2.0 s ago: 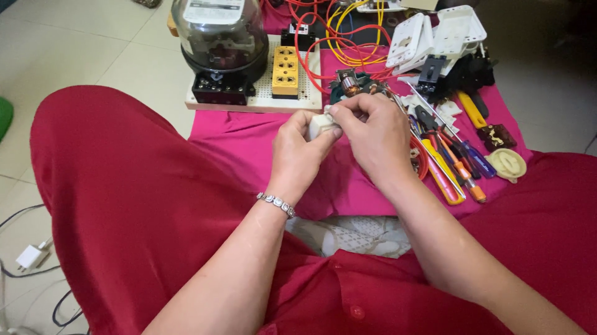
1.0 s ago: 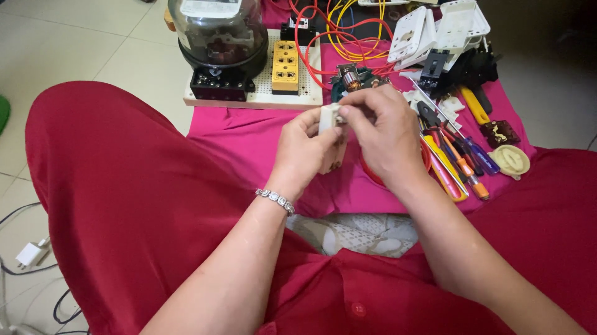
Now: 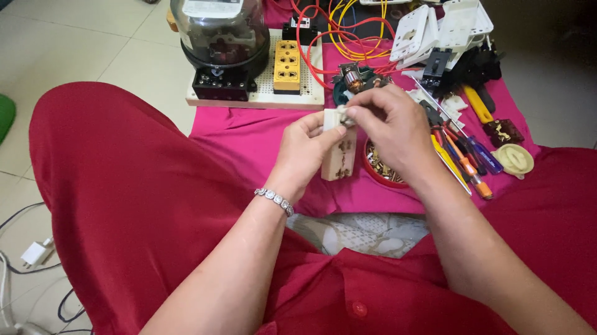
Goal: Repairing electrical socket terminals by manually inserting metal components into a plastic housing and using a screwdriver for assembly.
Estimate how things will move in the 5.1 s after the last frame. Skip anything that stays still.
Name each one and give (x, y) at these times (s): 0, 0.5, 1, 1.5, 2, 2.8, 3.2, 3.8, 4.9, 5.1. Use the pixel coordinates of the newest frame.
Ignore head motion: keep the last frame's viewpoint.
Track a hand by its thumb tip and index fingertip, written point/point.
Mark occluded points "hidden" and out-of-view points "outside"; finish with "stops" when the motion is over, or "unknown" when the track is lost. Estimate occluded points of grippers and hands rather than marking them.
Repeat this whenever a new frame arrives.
cream plastic socket housing: (339, 144) (338, 143) (337, 145) (341, 140) (341, 141) (337, 140) (337, 140) (335, 132) (339, 147) (331, 140)
small white wiping wad: (344, 114) (352, 112) (349, 115) (344, 106) (346, 113) (339, 105) (337, 103) (345, 112) (351, 108) (343, 118)
left hand: (346, 131)/(337, 114) (346, 130)/(338, 115) (347, 132)/(338, 118) (333, 119)/(333, 112) (331, 116)/(334, 110) (327, 117)/(331, 109) (330, 119)/(335, 110) (320, 105)/(324, 103) (337, 122)/(334, 118) (325, 116)/(323, 114)
right hand: (353, 112)/(350, 105) (359, 112)/(358, 107) (356, 116)/(357, 111) (352, 107)/(351, 101) (355, 107)/(347, 98) (343, 111)/(344, 104) (342, 110)/(343, 103) (348, 118)/(348, 112) (356, 112)/(356, 105) (348, 124)/(348, 118)

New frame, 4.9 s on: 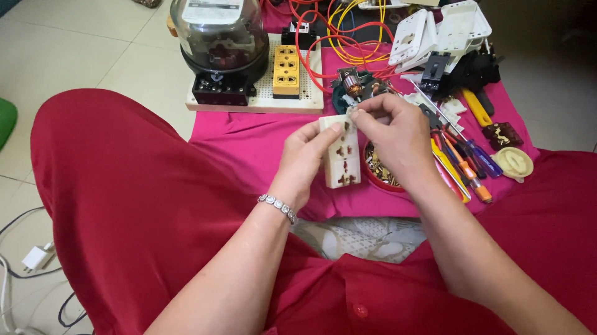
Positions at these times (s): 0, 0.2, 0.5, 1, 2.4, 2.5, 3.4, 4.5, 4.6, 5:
cream plastic socket housing: (340, 152) (332, 145) (345, 154) (338, 129) (329, 141) (335, 141) (335, 146) (326, 136) (328, 135) (336, 143)
small white wiping wad: (352, 114) (344, 123) (352, 117) (361, 115) (337, 124) (353, 125) (353, 128) (326, 119) (331, 116) (359, 111)
left hand: (338, 127)/(335, 124) (326, 122)/(325, 120) (347, 136)/(339, 128) (348, 130)/(336, 100) (338, 152)/(331, 136) (338, 153)/(330, 136) (336, 160)/(328, 144) (343, 139)/(337, 125) (347, 140)/(341, 125) (347, 134)/(340, 122)
right hand: (357, 118)/(357, 111) (349, 130)/(349, 123) (357, 119)/(354, 117) (368, 119)/(365, 113) (340, 128)/(340, 126) (356, 130)/(357, 130) (358, 133)/(356, 131) (336, 121)/(333, 115) (342, 119)/(339, 115) (365, 110)/(361, 104)

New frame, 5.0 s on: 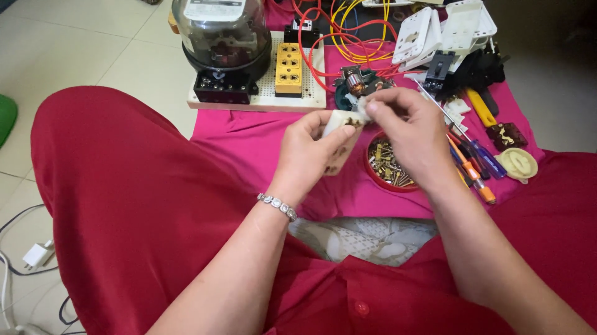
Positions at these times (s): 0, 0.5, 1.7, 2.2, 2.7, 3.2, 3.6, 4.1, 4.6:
small white wiping wad: (364, 108) (354, 115) (360, 118) (357, 114) (359, 117) (362, 116) (361, 115) (352, 134) (368, 113)
left hand: (352, 132)/(345, 119) (352, 131)/(343, 119) (346, 121)/(339, 112) (346, 123)/(341, 113) (348, 127)/(341, 116) (346, 126)/(339, 117) (351, 128)/(343, 119) (334, 121)/(328, 113) (340, 126)/(341, 122)
right hand: (370, 108)/(366, 102) (357, 120)/(356, 110) (350, 124)/(355, 115) (350, 120)/(352, 103) (355, 132)/(354, 95) (363, 124)/(366, 108) (364, 123)/(366, 111) (354, 140)/(355, 130) (372, 116)/(370, 111)

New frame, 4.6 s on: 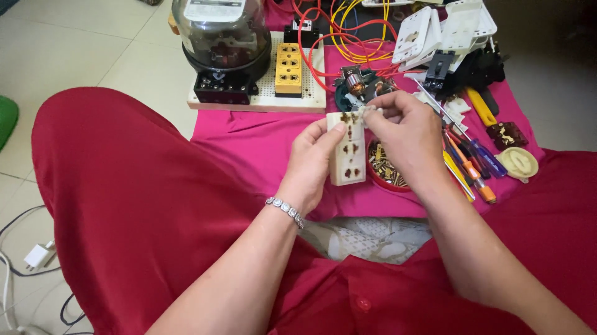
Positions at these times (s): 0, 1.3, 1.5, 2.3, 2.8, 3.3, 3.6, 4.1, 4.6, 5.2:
small white wiping wad: (367, 113) (362, 142) (374, 123) (364, 127) (359, 137) (364, 133) (365, 129) (364, 130) (361, 133) (360, 133)
right hand: (371, 115)/(369, 110) (362, 147)/(360, 139) (371, 130)/(372, 121) (356, 134)/(363, 121) (362, 139)/(362, 131) (368, 132)/(367, 127) (368, 129)/(367, 124) (366, 132)/(367, 126) stops

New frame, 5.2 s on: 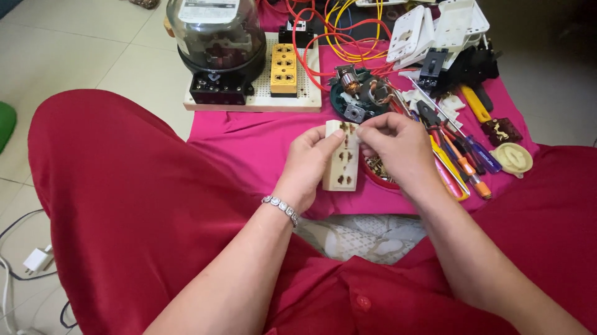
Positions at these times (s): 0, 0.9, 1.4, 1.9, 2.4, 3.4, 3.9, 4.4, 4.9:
cream plastic socket housing: (341, 156) (333, 147) (332, 147) (336, 147) (335, 147) (338, 150) stops
small white wiping wad: (355, 133) (356, 137) (349, 141) (359, 139) (357, 139) (335, 135) (331, 126) stops
left hand: (339, 132)/(338, 131) (323, 120)/(326, 120) (327, 122)/(328, 121) (328, 121)/(329, 120) (328, 122)/(329, 120) (323, 120)/(328, 121) (327, 124)/(336, 126) (323, 121)/(332, 123) (327, 124)/(334, 124)
right hand: (361, 133)/(362, 129) (354, 142)/(353, 134) (340, 146)/(339, 135) (352, 142)/(354, 134) (349, 143)/(350, 135) (337, 139)/(341, 128) (338, 130)/(336, 121) (335, 138)/(334, 127) (338, 132)/(338, 123)

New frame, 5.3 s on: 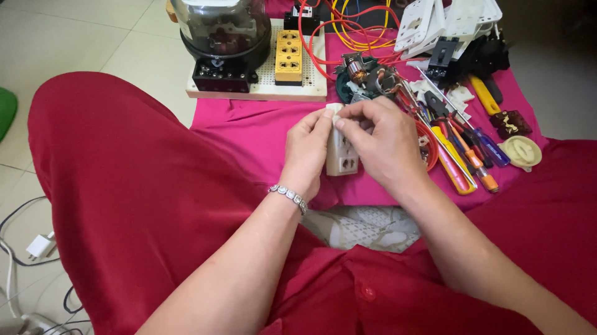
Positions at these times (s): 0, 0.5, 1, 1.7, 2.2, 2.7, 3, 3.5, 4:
cream plastic socket housing: (341, 141) (348, 136) (346, 137) (343, 129) (342, 124) (339, 127) (336, 127) (328, 120) (331, 120)
small white wiping wad: (337, 119) (370, 90) (348, 102) (377, 92) (349, 113) (351, 115) (338, 121) (340, 127) (349, 124)
left hand: (329, 114)/(337, 110) (333, 108)/(342, 104) (354, 120)/(348, 106) (336, 103)/(334, 100) (326, 101)/(328, 100) (326, 102)/(329, 100) (328, 101)/(329, 101) (314, 96)/(316, 96) (314, 95)/(317, 94)
right hand: (341, 126)/(341, 116) (376, 92)/(374, 84) (352, 106)/(352, 98) (383, 94)/(381, 86) (355, 115)/(354, 109) (356, 119)/(357, 113) (344, 125)/(343, 119) (345, 132)/(345, 126) (355, 128)/(356, 124)

